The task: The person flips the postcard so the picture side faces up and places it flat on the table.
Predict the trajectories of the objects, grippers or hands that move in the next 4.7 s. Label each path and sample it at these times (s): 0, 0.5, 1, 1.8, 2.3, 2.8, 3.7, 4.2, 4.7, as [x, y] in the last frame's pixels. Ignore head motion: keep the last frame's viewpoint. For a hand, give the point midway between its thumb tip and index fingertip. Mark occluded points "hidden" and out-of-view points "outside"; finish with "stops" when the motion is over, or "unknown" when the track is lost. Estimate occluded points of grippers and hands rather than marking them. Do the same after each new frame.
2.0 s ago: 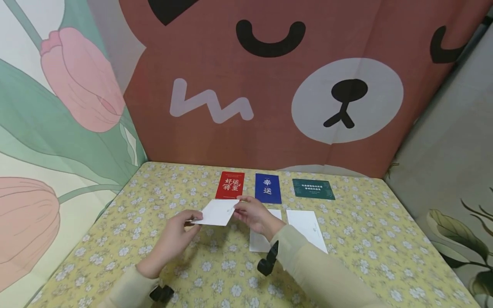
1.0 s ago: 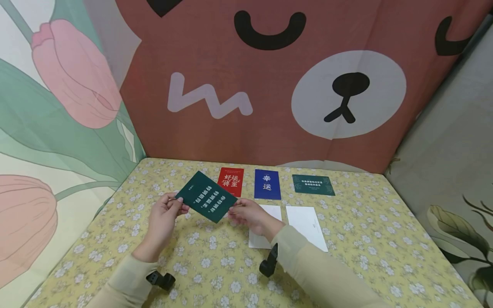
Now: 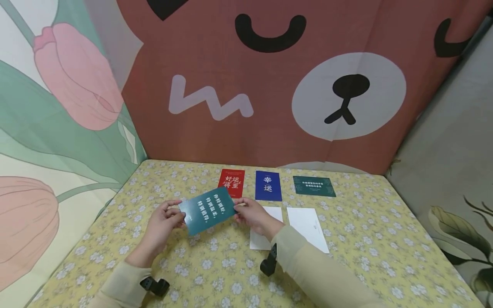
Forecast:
teal postcard with three lines of text: [206, 210] [213, 213] [217, 216] [219, 222] [219, 220] [221, 220] [231, 221] stops
left hand: [184, 206] [189, 221] [198, 232] [200, 241] [201, 240] [205, 239] [244, 232] [258, 241] [257, 242]
right hand: [236, 207] [240, 200] [238, 201] [236, 206] [234, 206] [234, 202] [274, 203] [279, 205] [278, 210]

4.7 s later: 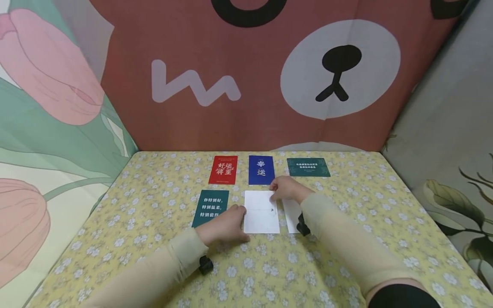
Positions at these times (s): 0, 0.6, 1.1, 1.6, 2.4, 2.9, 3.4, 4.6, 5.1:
orange postcard with white back: [261, 212] [261, 212] [260, 214] [259, 214] [258, 200] [251, 184] [249, 191] [240, 176] [248, 191]
left hand: [251, 228] [250, 232] [248, 234] [249, 236] [247, 219] [235, 194] [230, 186] [218, 178] [228, 181]
right hand: [272, 196] [272, 198] [269, 199] [267, 196] [269, 187] [267, 180] [259, 168] [268, 169] [274, 196]

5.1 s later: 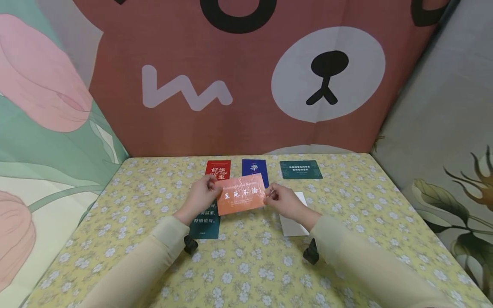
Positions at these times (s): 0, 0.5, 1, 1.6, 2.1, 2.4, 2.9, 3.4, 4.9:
orange postcard with white back: [241, 194] [248, 203] [245, 208] [246, 213] [272, 216] stops
dark green postcard with large calligraphy: [292, 219] [292, 219] [292, 219] [292, 219] [292, 219] [292, 219] [292, 219] [301, 214] [301, 199]
left hand: [222, 185] [231, 198] [233, 206] [235, 206] [254, 193] [270, 190] [280, 192] [279, 200] [288, 175]
right hand: [267, 199] [270, 215] [270, 222] [270, 224] [292, 215] [309, 215] [311, 224] [307, 224] [301, 210]

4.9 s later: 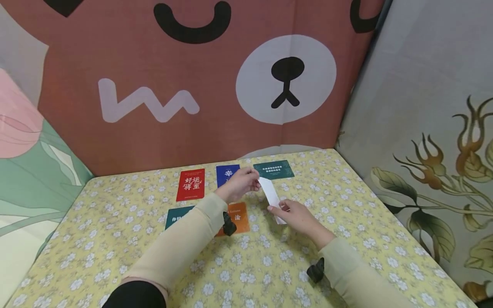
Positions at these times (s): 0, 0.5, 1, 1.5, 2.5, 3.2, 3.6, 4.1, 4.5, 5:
dark green postcard with large calligraphy: [272, 198] [276, 189] [275, 191] [277, 206] [279, 210] stops
left hand: [262, 177] [263, 168] [261, 177] [262, 190] [266, 196] [163, 184] [126, 188] [134, 199] [134, 200] unknown
right hand: [277, 209] [287, 202] [291, 204] [297, 217] [299, 221] [332, 182] [325, 182] [320, 184] [325, 184] [324, 186]

